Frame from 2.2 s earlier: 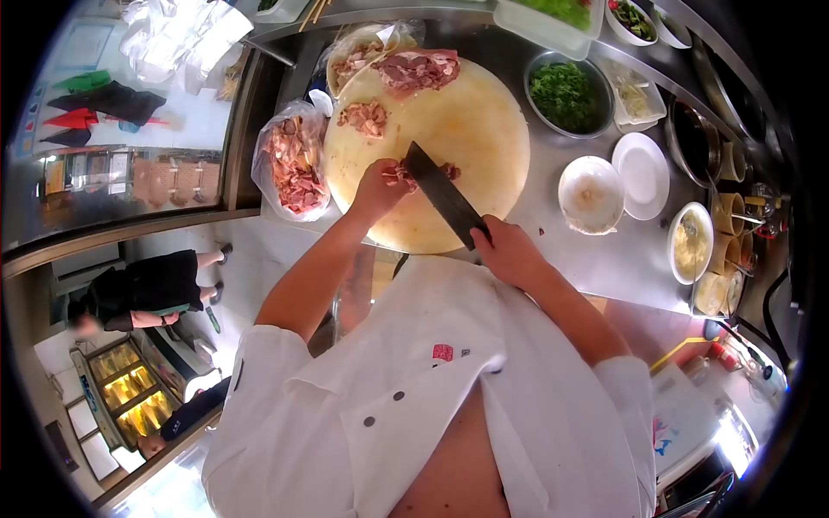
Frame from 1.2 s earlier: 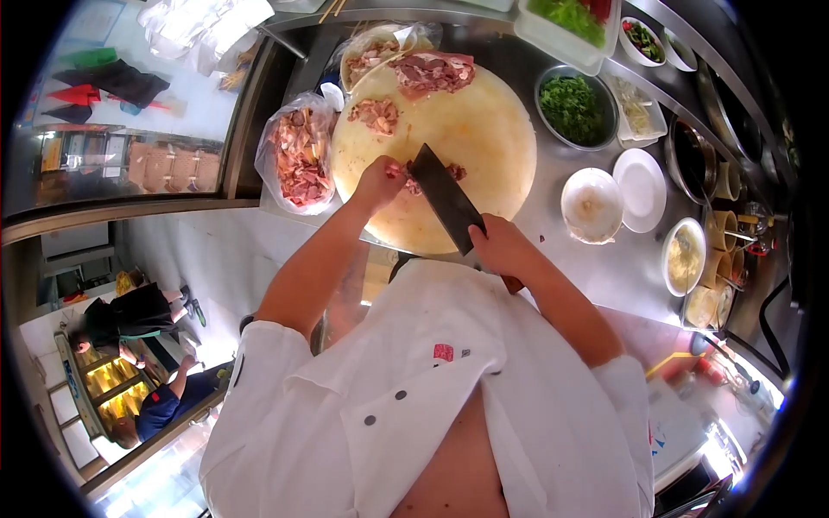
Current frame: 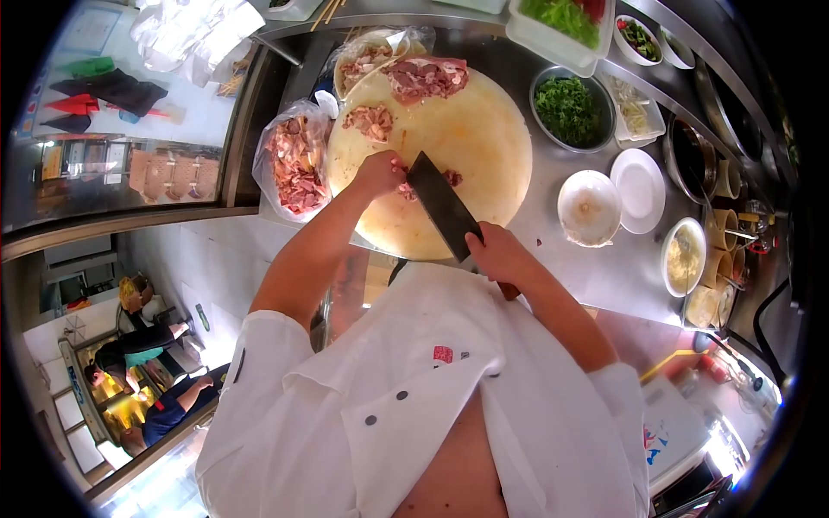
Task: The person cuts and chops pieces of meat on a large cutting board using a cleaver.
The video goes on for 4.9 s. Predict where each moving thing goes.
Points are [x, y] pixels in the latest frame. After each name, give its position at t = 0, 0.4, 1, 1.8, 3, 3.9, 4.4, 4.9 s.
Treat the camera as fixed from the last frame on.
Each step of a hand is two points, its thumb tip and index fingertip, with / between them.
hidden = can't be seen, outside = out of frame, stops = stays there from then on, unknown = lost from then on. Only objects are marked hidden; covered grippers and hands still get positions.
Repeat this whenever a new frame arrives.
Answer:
cleaver with dark blade: [444, 206] [444, 205] [447, 204] [444, 206] [440, 211] [480, 185] [532, 204] [530, 220]
left hand: [402, 172]/[398, 169] [402, 176]/[396, 171] [348, 69]/[350, 67] [394, 181]/[399, 179] [427, 191]/[422, 185] [413, 190]/[412, 183] [345, 121]/[352, 125] [395, 174]/[389, 156]
right hand: [470, 234]/[478, 245] [471, 233]/[479, 243] [472, 233]/[481, 243] [470, 233]/[480, 243] [471, 234]/[484, 239] [504, 218]/[513, 226] [547, 243]/[548, 257] [545, 258]/[548, 270]

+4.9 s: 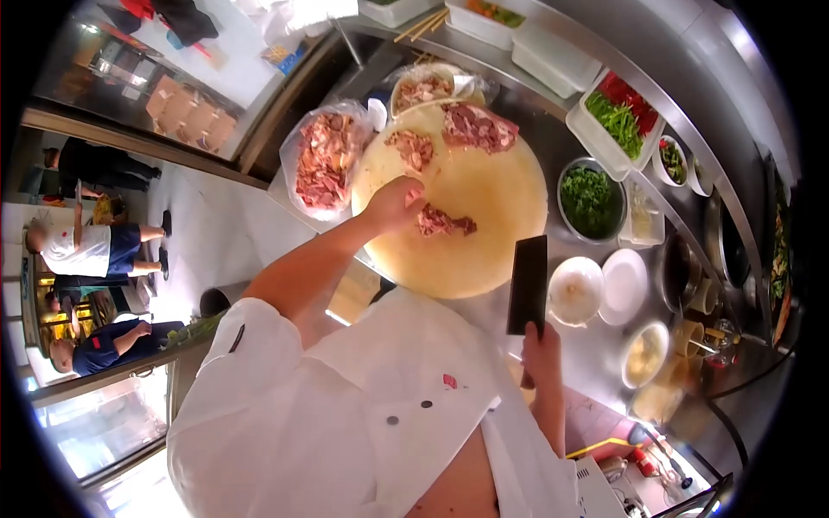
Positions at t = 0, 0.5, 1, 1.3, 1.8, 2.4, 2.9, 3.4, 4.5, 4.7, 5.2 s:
cleaver with dark blade: [527, 287] [534, 271] [508, 270] [492, 261] [465, 248] [495, 272] [498, 268] [467, 247] [458, 248] stops
meaty bone piece: [443, 223] [445, 223] [444, 226] [438, 221] [430, 224] [446, 221] [446, 221] [439, 220] [426, 228] stops
left hand: [421, 207]/[421, 188] [425, 230]/[422, 222] [416, 235]/[426, 226] [417, 236]/[425, 226] [419, 239]/[423, 234] [440, 228]/[437, 213] [433, 223]/[432, 213] [425, 221]/[420, 214] [412, 230]/[405, 227] [420, 230]/[408, 223] [423, 222]/[414, 212]
right hand: [531, 324]/[529, 335] [538, 307]/[539, 320] [518, 314]/[519, 323] [504, 306]/[507, 315] [482, 293]/[487, 304] [504, 314]/[507, 324] [507, 312]/[509, 321] [485, 291]/[490, 298] [476, 284]/[479, 289] stops

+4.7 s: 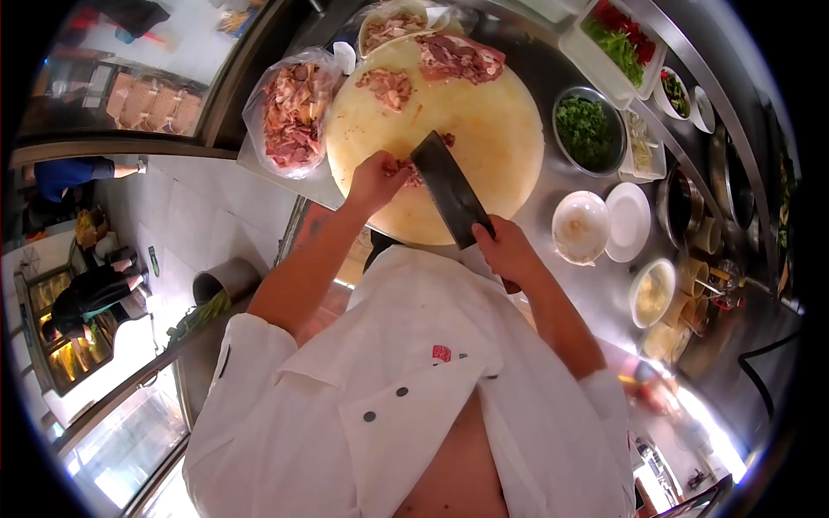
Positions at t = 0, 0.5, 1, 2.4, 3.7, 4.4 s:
cleaver with dark blade: [451, 189] [450, 192] [453, 194] [446, 203] [474, 201] [484, 204]
meaty bone piece: [413, 168] [421, 172] [432, 178] [481, 138] stops
small boneless meat chunk: hidden hidden hidden [359, 172] [400, 197] [424, 177]
left hand: [407, 173]/[392, 168] [409, 164]/[397, 155] [404, 172]/[395, 170] [364, 172]/[359, 161] [393, 206]/[401, 187] [425, 181]/[422, 166]
right hand: [476, 227]/[480, 233] [473, 229]/[481, 238] [473, 232]/[478, 239] [476, 241]/[484, 248] [494, 243]/[500, 253] [504, 248]/[508, 256]

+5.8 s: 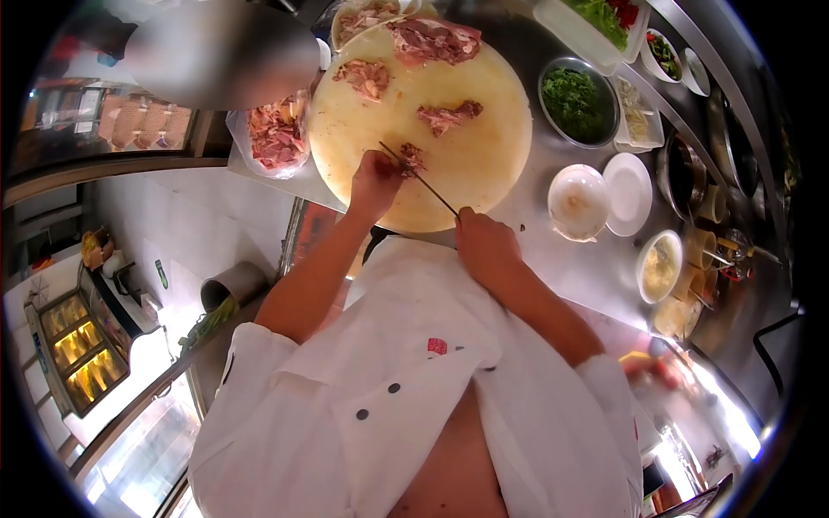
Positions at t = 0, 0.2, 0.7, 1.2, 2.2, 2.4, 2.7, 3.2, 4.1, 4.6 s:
cleaver with dark blade: [421, 180] [407, 167] [445, 194] [489, 192] [484, 189] [480, 194] [465, 194] [424, 188] [416, 164] [420, 175]
small boneless meat chunk: [409, 159] [405, 152] [404, 151] [406, 158] [390, 155] [399, 170] [395, 167] [390, 177] [386, 177] [391, 169]
left hand: [399, 170]/[389, 164] [401, 170]/[390, 162] [289, 119]/[293, 121] [402, 157]/[415, 143] [390, 152]/[391, 149] [398, 169]/[399, 163] [380, 159]/[377, 147] [378, 185]/[385, 176] [376, 189]/[382, 178] [381, 174]/[386, 164]
right hand: [465, 232]/[470, 229] [449, 214]/[456, 211] [485, 240]/[489, 236] [512, 239]/[517, 240] [506, 237]/[511, 241] [503, 240]/[508, 245] [493, 241]/[498, 243] [460, 229]/[469, 231] [451, 207]/[461, 210] [454, 219]/[463, 222]

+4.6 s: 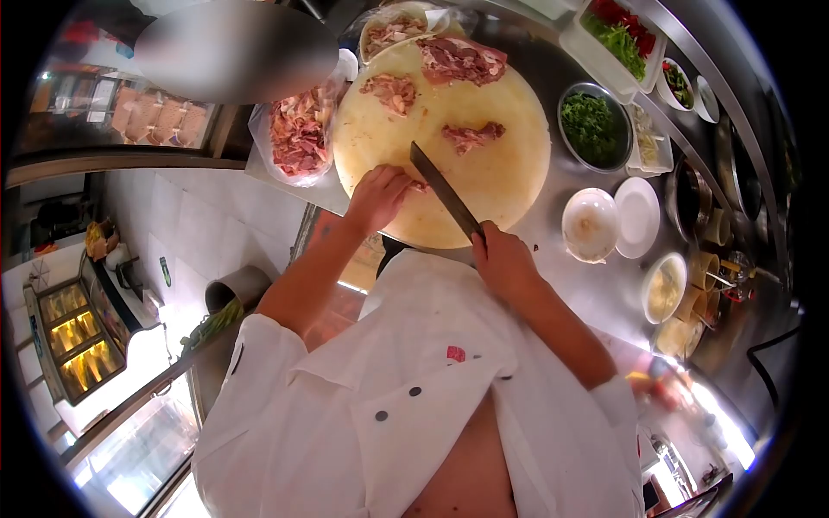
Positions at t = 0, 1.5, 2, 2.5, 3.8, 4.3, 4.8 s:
cleaver with dark blade: [446, 193] [505, 204] [438, 195] [320, 141] [540, 226] [528, 241] [522, 243]
meaty bone piece: [473, 136] [473, 136] [473, 136] [473, 136] [445, 163] [430, 161] [419, 154]
left hand: [405, 190]/[411, 180] [419, 185]/[401, 157] [429, 176]/[417, 155] [276, 100]/[280, 98] [439, 156]/[452, 158] [421, 164]/[432, 154] [402, 153]/[409, 144]
right hand: [476, 237]/[484, 240] [521, 242]/[522, 249] [447, 231]/[447, 239] [340, 184]/[351, 189] [551, 270]/[550, 274] [530, 284]/[529, 292] [521, 286]/[522, 297]

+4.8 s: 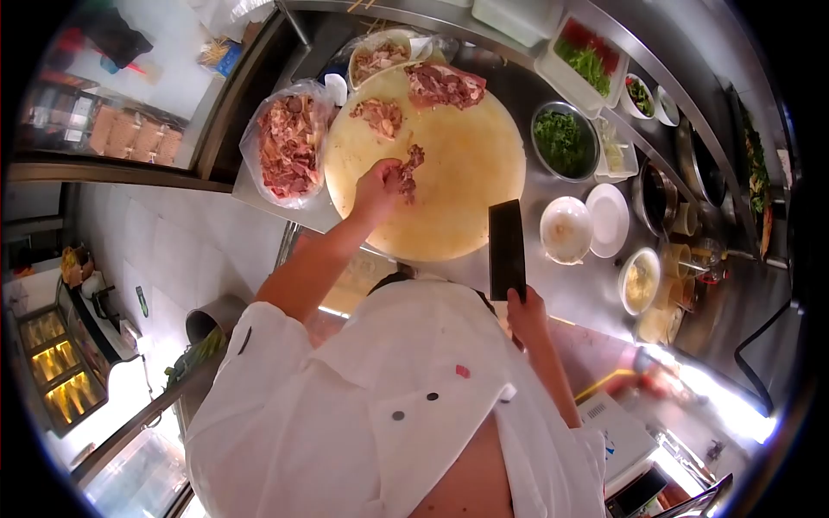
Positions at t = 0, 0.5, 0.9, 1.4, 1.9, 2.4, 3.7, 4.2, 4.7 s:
cleaver with dark blade: [506, 250] [501, 238] [450, 214] [462, 218] [461, 212] [442, 208] [449, 203] [445, 187] [436, 181]
meaty bone piece: [408, 174] [423, 202] [424, 202] [421, 203] [429, 206] [435, 206] [440, 205] stops
left hand: [394, 173]/[399, 165] [401, 217]/[408, 207] [412, 207]/[413, 197] [407, 208]/[408, 203] [413, 211]/[419, 204] [421, 214]/[427, 206] [439, 218]/[443, 211] stops
right hand: [509, 289]/[511, 299] [508, 283]/[510, 287] [471, 258]/[477, 264] [477, 262]/[481, 268] [479, 261]/[483, 263] [463, 257]/[469, 255] [469, 253]/[476, 250] [470, 236]/[477, 240] [463, 230]/[468, 227]

